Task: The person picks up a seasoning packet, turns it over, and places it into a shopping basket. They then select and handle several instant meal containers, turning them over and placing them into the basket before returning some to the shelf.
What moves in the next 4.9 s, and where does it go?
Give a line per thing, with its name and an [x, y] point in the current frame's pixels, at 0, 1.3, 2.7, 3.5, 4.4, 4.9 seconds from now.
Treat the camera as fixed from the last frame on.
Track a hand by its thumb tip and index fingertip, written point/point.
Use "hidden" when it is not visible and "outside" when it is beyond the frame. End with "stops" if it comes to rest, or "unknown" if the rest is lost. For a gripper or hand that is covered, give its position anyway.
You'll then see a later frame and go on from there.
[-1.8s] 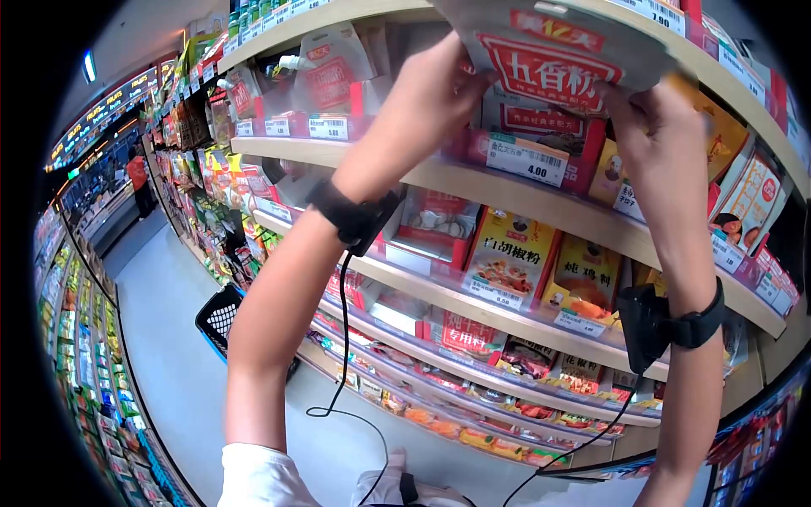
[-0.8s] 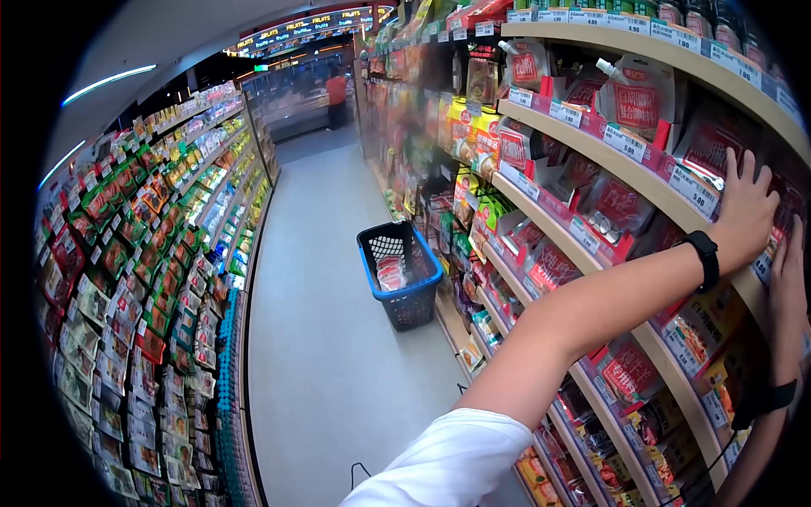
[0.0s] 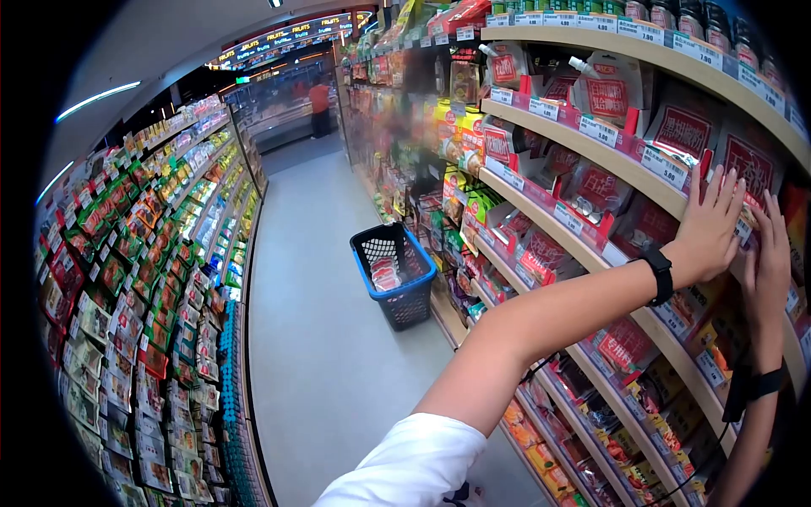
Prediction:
left hand: [738, 242]/[737, 182] [470, 477]/[464, 477] unknown

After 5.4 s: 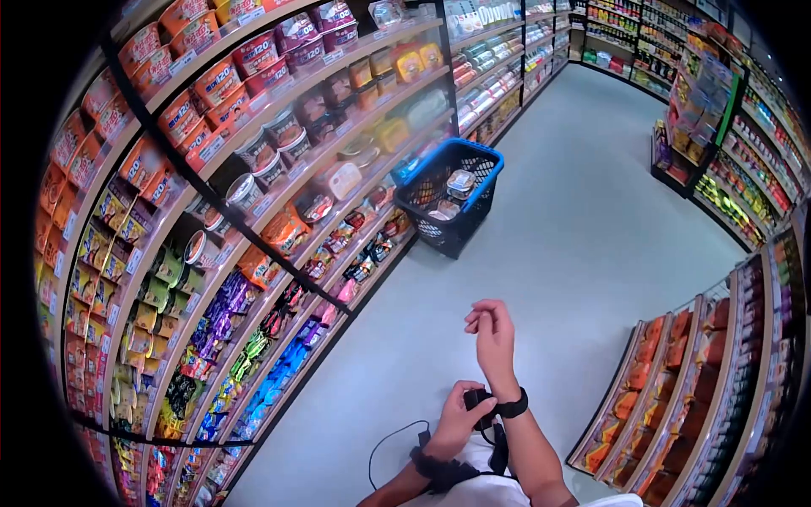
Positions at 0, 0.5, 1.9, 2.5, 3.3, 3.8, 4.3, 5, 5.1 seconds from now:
left hand: [492, 398]/[484, 387] [492, 274]/[489, 275] [425, 213]/[422, 225] [427, 226]/[430, 237] [466, 144]/[467, 145] [502, 134]/[508, 143] [531, 116]/[529, 122] [515, 134]/[520, 141] [503, 149]/[506, 156]
right hand: [482, 312]/[474, 307] [514, 228]/[514, 221] [474, 180]/[475, 180] [473, 190]/[477, 190] [465, 149]/[458, 167] [518, 117]/[520, 117] [537, 112]/[531, 110] [496, 150]/[497, 154] [490, 151]/[490, 157]

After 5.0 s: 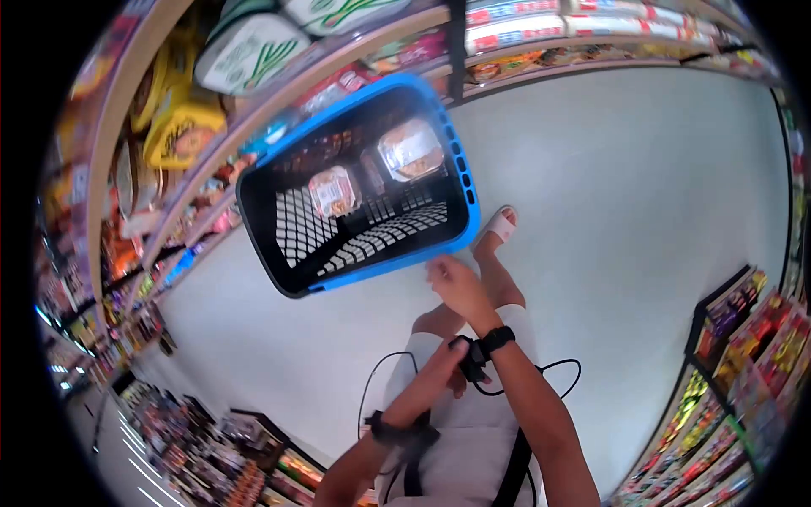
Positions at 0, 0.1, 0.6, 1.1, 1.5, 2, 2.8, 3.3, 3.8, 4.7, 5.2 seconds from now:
blue-label instant rice box: [411, 150] [411, 150] [405, 150] [390, 167] [282, 263] [150, 413] [154, 472] [210, 460] hidden hidden hidden
left hand: [470, 346]/[475, 342] [417, 320]/[427, 313] [332, 268]/[335, 264] [329, 268]/[329, 261] [266, 305]/[264, 276] [164, 443]/[126, 393] unknown
right hand: [438, 262]/[438, 262] [429, 243]/[424, 245] [418, 164]/[417, 177] [404, 174]/[410, 180] [332, 289]/[346, 322] [183, 491]/[120, 447] [150, 474]/[139, 419] [228, 445]/[261, 435] unknown

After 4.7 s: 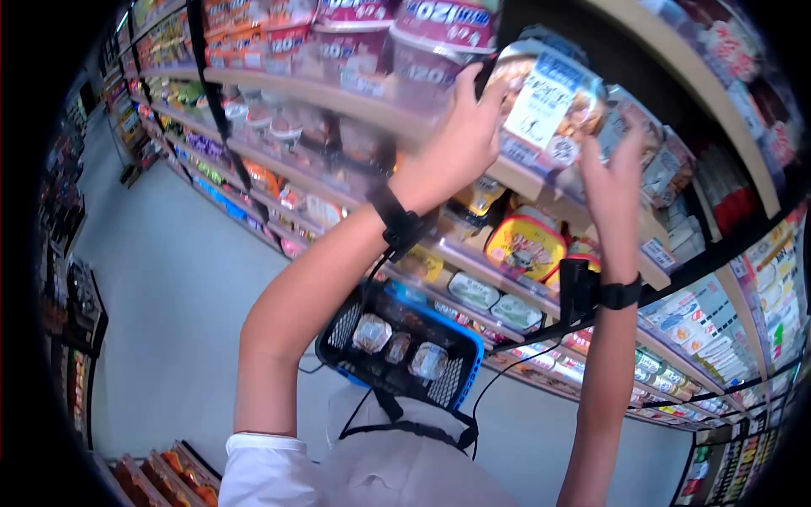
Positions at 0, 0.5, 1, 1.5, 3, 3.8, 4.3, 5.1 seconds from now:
blue-label instant rice box: [428, 361] [428, 361] [433, 361] [418, 352] [384, 321] [456, 245] [459, 256] [426, 262]
left hand: [496, 116]/[506, 81] [324, 335]/[316, 324] [325, 354]/[316, 344] [332, 351]/[315, 333] [356, 247]/[405, 234] [357, 268]/[396, 248] [334, 276]/[379, 253] [319, 297]/[359, 274]
right hand: [600, 134]/[622, 117] [440, 357]/[441, 358] [424, 364]/[419, 368] [424, 357]/[420, 365] [457, 353]/[455, 298] [439, 324]/[450, 297] [426, 348]/[433, 322] [402, 348]/[409, 325]

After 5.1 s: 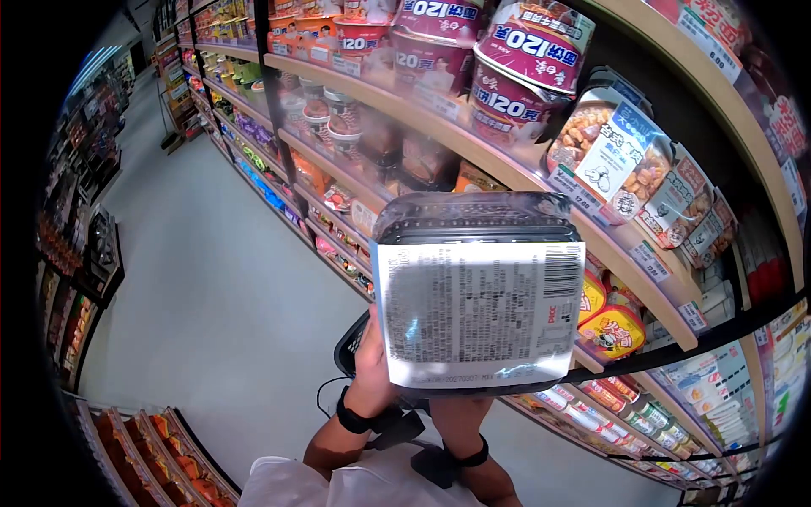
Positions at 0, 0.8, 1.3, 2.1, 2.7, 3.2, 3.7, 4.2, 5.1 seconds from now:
blue-label instant rice box: [479, 298] [460, 297] [488, 309] [499, 318] [360, 374] [334, 392] [367, 368] [386, 357] [443, 321]
blue-label instant rice box: [438, 382] [438, 382] [438, 382] [438, 382] [438, 382] [443, 378] [438, 380] [462, 405] [519, 357]
left hand: [371, 321]/[415, 303] [370, 318]/[411, 299] [418, 313]/[453, 300] [426, 316]/[460, 310] [340, 379]/[344, 379] [334, 399]/[335, 401] [352, 373]/[354, 370] [347, 360]/[362, 355] [424, 367]/[445, 347]
right hand: [438, 379]/[450, 357] [440, 375]/[466, 351] [523, 387]/[537, 360] [552, 384]/[553, 363] [430, 398]/[439, 395] [425, 382]/[432, 369] [449, 377]/[447, 378] [498, 410]/[495, 397] [532, 438]/[585, 385]

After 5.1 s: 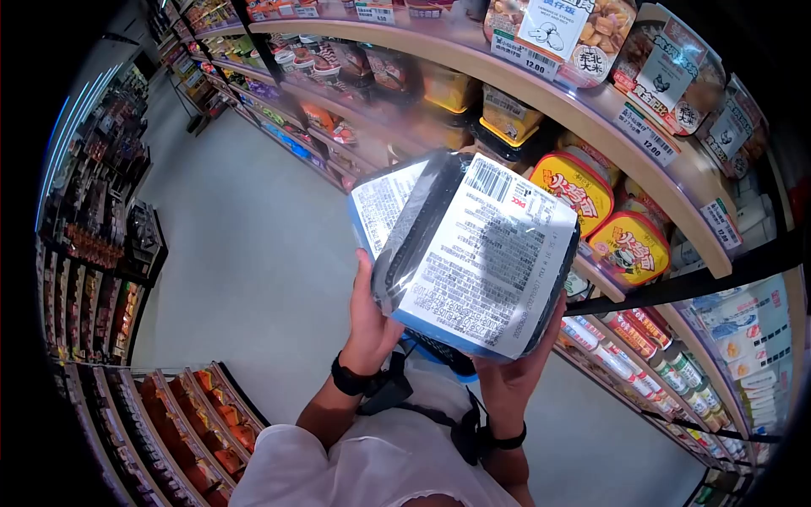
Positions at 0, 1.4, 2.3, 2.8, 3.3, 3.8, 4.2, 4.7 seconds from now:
blue-label instant rice box: [387, 209] [385, 221] [401, 234] [463, 260] [415, 229] [377, 228] [406, 224] outside
blue-label instant rice box: [482, 253] [596, 272] [511, 265] [595, 293] [542, 312] [475, 254] [470, 158] outside
left hand: [360, 255]/[397, 241] [323, 260]/[356, 232] [348, 299]/[365, 269] [405, 342]/[432, 302] [371, 209]/[397, 165] [340, 199]/[381, 213] [356, 217]/[393, 188] outside
right hand: [475, 353]/[562, 294] [607, 351]/[589, 298] [535, 332]/[511, 285] [548, 340]/[526, 308] [514, 333]/[502, 294] [510, 283]/[494, 252] [480, 303]/[518, 224] [661, 70]/[647, 55]

